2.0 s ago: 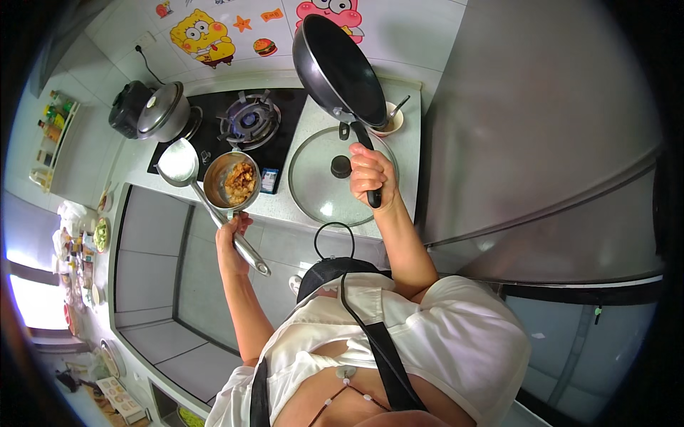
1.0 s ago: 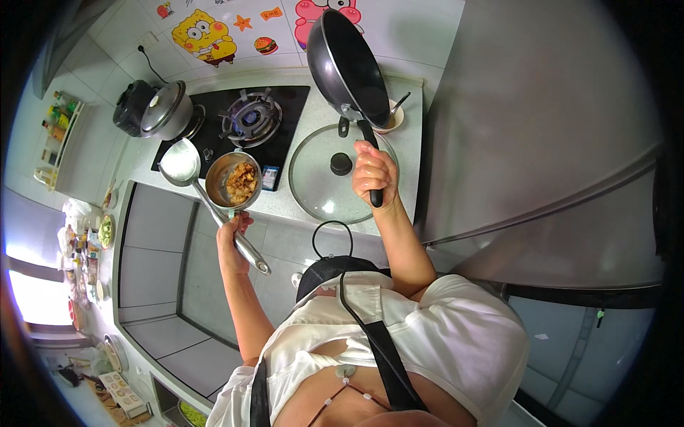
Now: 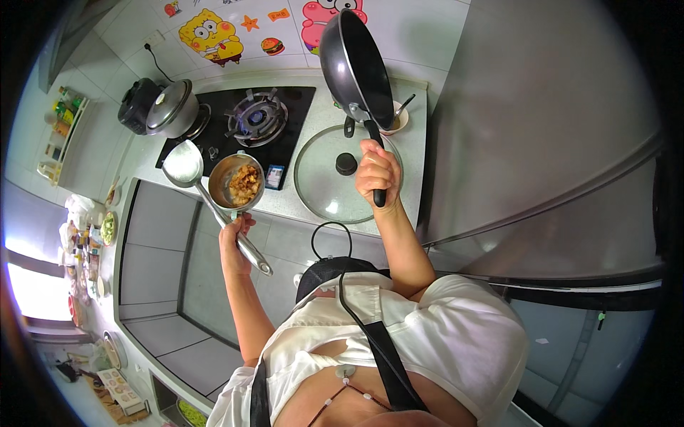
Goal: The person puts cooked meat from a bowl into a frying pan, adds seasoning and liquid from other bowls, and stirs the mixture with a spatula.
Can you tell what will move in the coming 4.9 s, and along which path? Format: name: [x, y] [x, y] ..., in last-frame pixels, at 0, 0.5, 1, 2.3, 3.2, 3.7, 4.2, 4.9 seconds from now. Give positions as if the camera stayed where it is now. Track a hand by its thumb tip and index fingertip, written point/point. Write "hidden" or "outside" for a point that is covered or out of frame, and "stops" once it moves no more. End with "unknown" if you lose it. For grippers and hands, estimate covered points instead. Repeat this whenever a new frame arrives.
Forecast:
black frying pan: [357, 75] [351, 79] [332, 79] [217, 120] [218, 105] [221, 108] stops
metal spatula: [207, 199] [206, 201] [194, 209] [148, 233] [140, 192] [141, 181] [134, 182] [125, 189]
small steel bowl of fried pieces: [236, 183] [234, 185] [220, 190] [173, 210] [164, 179] [168, 173] [164, 172] [156, 174]
left hand: [236, 221]/[244, 216] [233, 222]/[242, 219] [221, 226]/[230, 221] [176, 239]/[184, 237] [162, 204]/[171, 203] [161, 197]/[171, 196] [156, 194]/[166, 195] [153, 197]/[162, 199]
right hand: [382, 150]/[385, 152] [363, 154]/[373, 156] [341, 157]/[346, 158] [242, 171]/[254, 177] [237, 163]/[240, 162] [236, 173]/[238, 170] [233, 167]/[235, 167] [245, 151]/[250, 146]

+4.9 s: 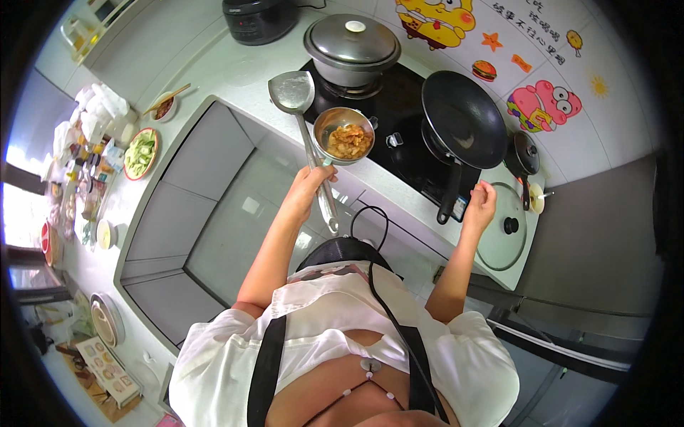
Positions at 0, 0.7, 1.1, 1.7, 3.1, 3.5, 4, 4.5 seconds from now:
metal spatula: [307, 143] [340, 134] [379, 130] [478, 168] hidden [414, 53] stops
small steel bowl of fried pieces: [343, 136] [383, 133] [414, 139] [376, 130] [126, 176] [127, 194] [119, 195] [119, 195]
left hand: [326, 168]/[332, 174] [372, 162]/[375, 168] [377, 156]/[392, 171] [351, 151]/[361, 172] [137, 190]/[150, 189] [136, 206]/[148, 206] [125, 210]/[125, 219] [164, 124]/[166, 130]
right hand: [478, 185]/[480, 182] [377, 197]/[367, 209] [405, 203]/[400, 209] [484, 193]/[476, 200] [201, 115]/[203, 113] [162, 136]/[165, 136] [182, 99]/[184, 94] [187, 101]/[189, 97]

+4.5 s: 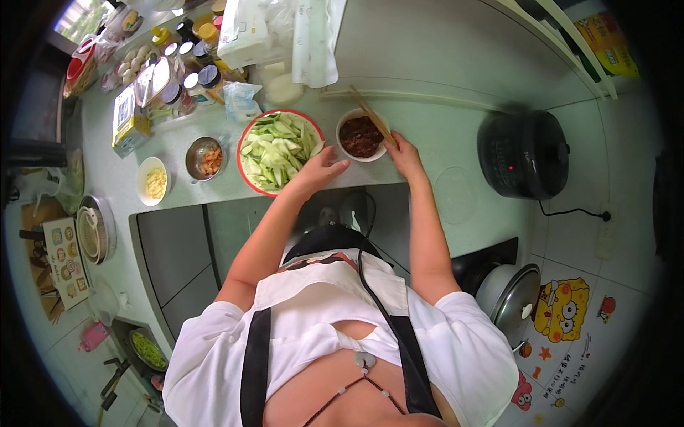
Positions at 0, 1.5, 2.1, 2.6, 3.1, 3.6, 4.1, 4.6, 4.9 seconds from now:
metal spatula: [518, 347] [518, 347] [518, 347] [518, 347] [472, 387] [474, 389] [463, 414] [468, 399] [465, 411]
white meat bowl: [362, 136] hidden [457, 371] [462, 366] [460, 363] [456, 360] [458, 364] [473, 379] [482, 379]
pair of wooden chopsticks: [374, 117] [470, 401] [481, 396] [495, 368] [488, 386] [474, 378] [470, 412] [473, 404] [462, 414]
right hand: [384, 143]/[389, 133] [449, 404]/[456, 403] [465, 402]/[469, 400] [492, 372]/[491, 369] [476, 393]/[478, 390] [454, 382]/[461, 386] [447, 415]/[449, 413] [453, 402]/[456, 400] [443, 413]/[449, 414]

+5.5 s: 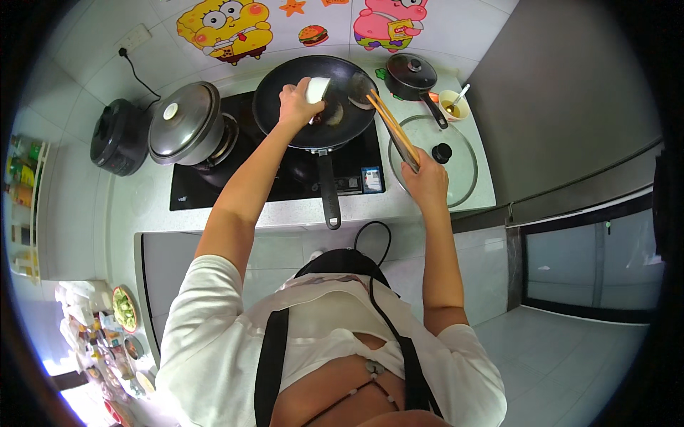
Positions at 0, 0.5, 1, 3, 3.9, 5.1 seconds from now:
metal spatula: [386, 124] [378, 129] [363, 133] [287, 154] [292, 132] [398, 133]
white meat bowl: [316, 93] [312, 80] [279, 88] [160, 218] [151, 208] [152, 210]
pair of wooden chopsticks: [393, 127] [409, 132] [386, 148] [362, 138] [346, 109] [391, 102]
left hand: [320, 106]/[309, 79] [317, 96]/[306, 68] [266, 94]/[263, 77] [172, 220]/[176, 214] [158, 221]/[166, 222] [295, 278]/[294, 270]
right hand: [404, 164]/[412, 150] [409, 173]/[417, 160] [419, 173]/[414, 155] [381, 163]/[381, 148] [352, 145]/[360, 131] [427, 126]/[416, 113]

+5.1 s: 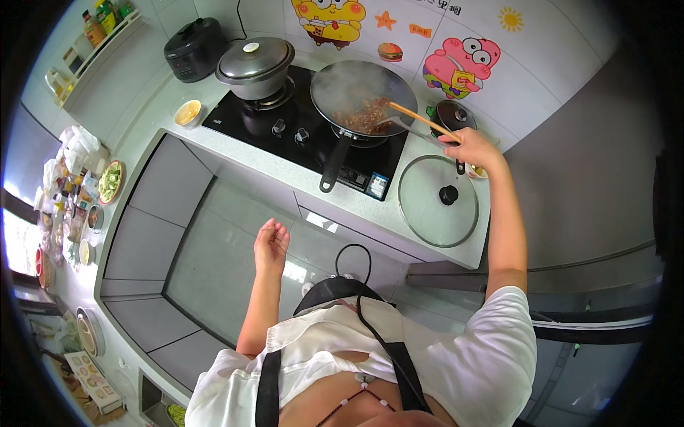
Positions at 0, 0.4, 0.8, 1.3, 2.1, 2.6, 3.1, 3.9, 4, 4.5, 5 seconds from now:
metal spatula: [413, 130] [387, 108] [402, 116] [411, 130] [375, 109] [421, 130] [382, 113] [401, 121] [410, 123] [409, 115] [386, 125]
pair of wooden chopsticks: [424, 122] [392, 106] [412, 108] [425, 117] [385, 96] [437, 115] [385, 107] [419, 109] [432, 110] [423, 108] [402, 119]
left hand: [269, 226]/[272, 220] [264, 236]/[265, 229] [262, 239]/[264, 232] [267, 241]/[268, 234] [266, 239]/[268, 233] [286, 227]/[287, 221] [281, 227]/[283, 220] [266, 201]/[269, 196] [270, 198]/[273, 193] [269, 195]/[272, 190] [270, 202]/[274, 197]
right hand: [444, 154]/[441, 142] [402, 137]/[404, 127] [415, 142]/[419, 130] [437, 154]/[433, 141] [393, 129]/[392, 119] [459, 146]/[452, 138] [401, 133]/[400, 123] [431, 146]/[429, 135] [442, 150]/[439, 140] [421, 138]/[424, 129] [421, 149]/[420, 137]

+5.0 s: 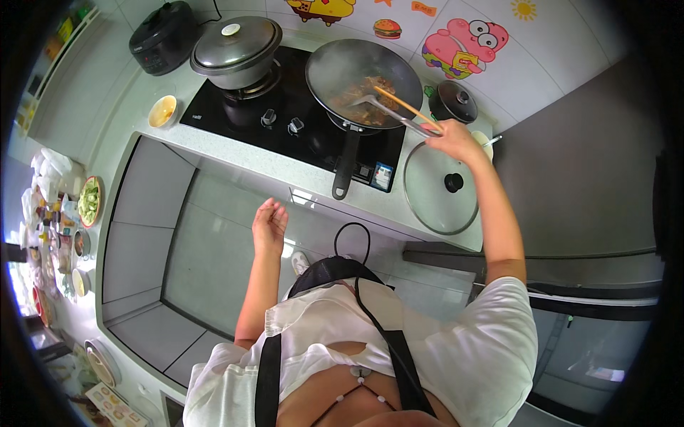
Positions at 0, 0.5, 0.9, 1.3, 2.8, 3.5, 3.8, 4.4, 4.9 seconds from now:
metal spatula: [392, 114] [410, 104] [405, 94] [424, 116] [415, 109] [398, 85] [401, 83] [418, 115] [412, 89]
pair of wooden chopsticks: [409, 108] [423, 102] [408, 88] [442, 103] [433, 103] [409, 79] [410, 79] [442, 110] [423, 88]
right hand: [432, 142]/[429, 127] [441, 131]/[439, 121] [427, 117]/[428, 108] [472, 134]/[467, 127] [454, 137]/[449, 125] [419, 110]/[420, 103] [416, 110]/[419, 104] [457, 145]/[456, 135] [434, 121]/[435, 115]

